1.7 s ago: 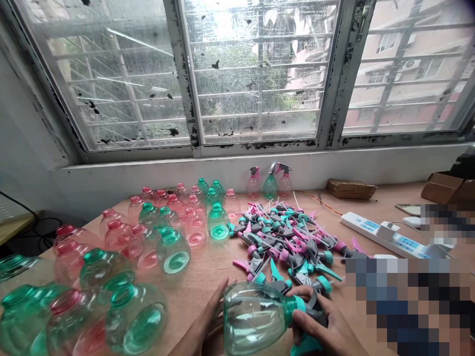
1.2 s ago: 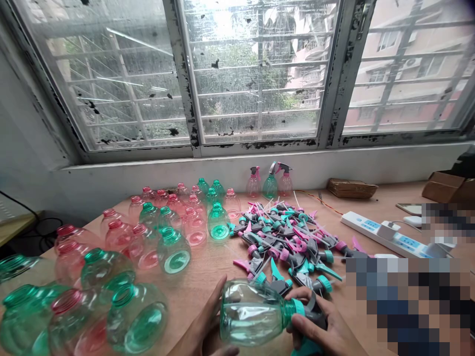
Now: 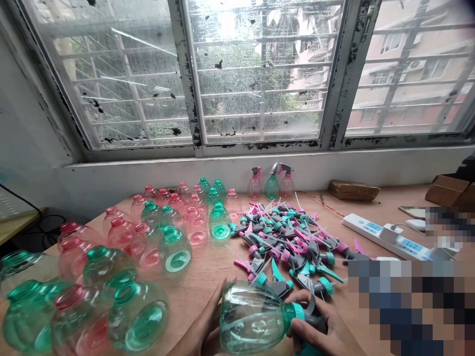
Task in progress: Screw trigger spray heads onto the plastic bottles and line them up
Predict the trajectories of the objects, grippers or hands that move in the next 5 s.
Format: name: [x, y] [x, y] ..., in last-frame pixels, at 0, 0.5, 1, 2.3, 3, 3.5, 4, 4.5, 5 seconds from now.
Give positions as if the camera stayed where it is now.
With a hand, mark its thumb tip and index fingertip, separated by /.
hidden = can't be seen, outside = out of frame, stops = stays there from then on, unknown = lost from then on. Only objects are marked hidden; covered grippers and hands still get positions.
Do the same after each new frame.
right hand: [292, 318]/[287, 308] [292, 319]/[286, 308] [291, 318]/[286, 307] [295, 316]/[288, 307] [294, 318]/[287, 308] [292, 319]/[287, 311] [294, 318]/[288, 313] [291, 320]/[287, 322] [293, 319]/[288, 317]

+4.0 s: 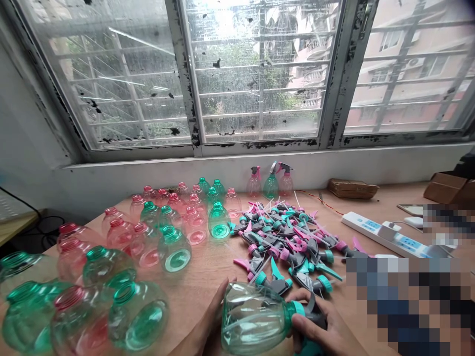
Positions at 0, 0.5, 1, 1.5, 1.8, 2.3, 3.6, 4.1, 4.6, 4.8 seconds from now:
green plastic bottle: [254, 318] [252, 318] [252, 317] [253, 320] [252, 320] [252, 323] [253, 327] [259, 322] [264, 318] [279, 227]
teal and grey spray head: [310, 320] [309, 322] [309, 321] [310, 322] [310, 323] [309, 323] [312, 326] [321, 319] [331, 312] [336, 224]
left hand: outside/[226, 280] outside/[224, 281] outside/[225, 279] [222, 349]/[230, 284] outside/[226, 284] outside/[228, 284] outside/[236, 289] unknown
right hand: [292, 316]/[287, 311] [290, 318]/[286, 320] [292, 317]/[287, 315] [291, 318]/[287, 323] [291, 318]/[288, 324] [289, 324]/[285, 322] [294, 336]/[289, 328] unknown

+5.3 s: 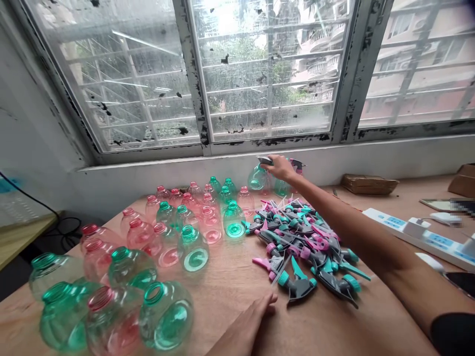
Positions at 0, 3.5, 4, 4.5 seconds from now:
teal and grey spray head: [266, 161] [254, 167] stops
green plastic bottle: [165, 314] [165, 314] [242, 292] [265, 305]
teal and grey spray head: [336, 283] [336, 283] [337, 293] [370, 254]
left hand: [270, 329]/[274, 296] [192, 308]/[178, 290] [255, 307]/[229, 266] [261, 332]/[253, 278]
right hand: [262, 166]/[264, 162] [342, 307]/[336, 271] [356, 312]/[343, 295] [413, 260]/[386, 247]

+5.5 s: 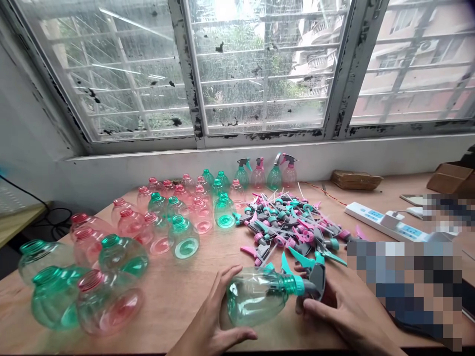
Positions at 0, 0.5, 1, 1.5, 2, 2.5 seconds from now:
green plastic bottle: [257, 297] [262, 305] [264, 305] [266, 305] [266, 306] [265, 312]
teal and grey spray head: [312, 279] [319, 294] [321, 291] [323, 290] [326, 290] [327, 298]
left hand: [254, 335]/[243, 270] outside/[231, 264] [249, 343]/[238, 265] [251, 347]/[244, 274] [253, 347]/[245, 270] [236, 331]/[244, 274]
right hand: [303, 294]/[298, 292] [300, 316]/[295, 298] [302, 305]/[293, 295] [305, 304]/[293, 295] [307, 303]/[294, 295] [308, 315]/[294, 303]

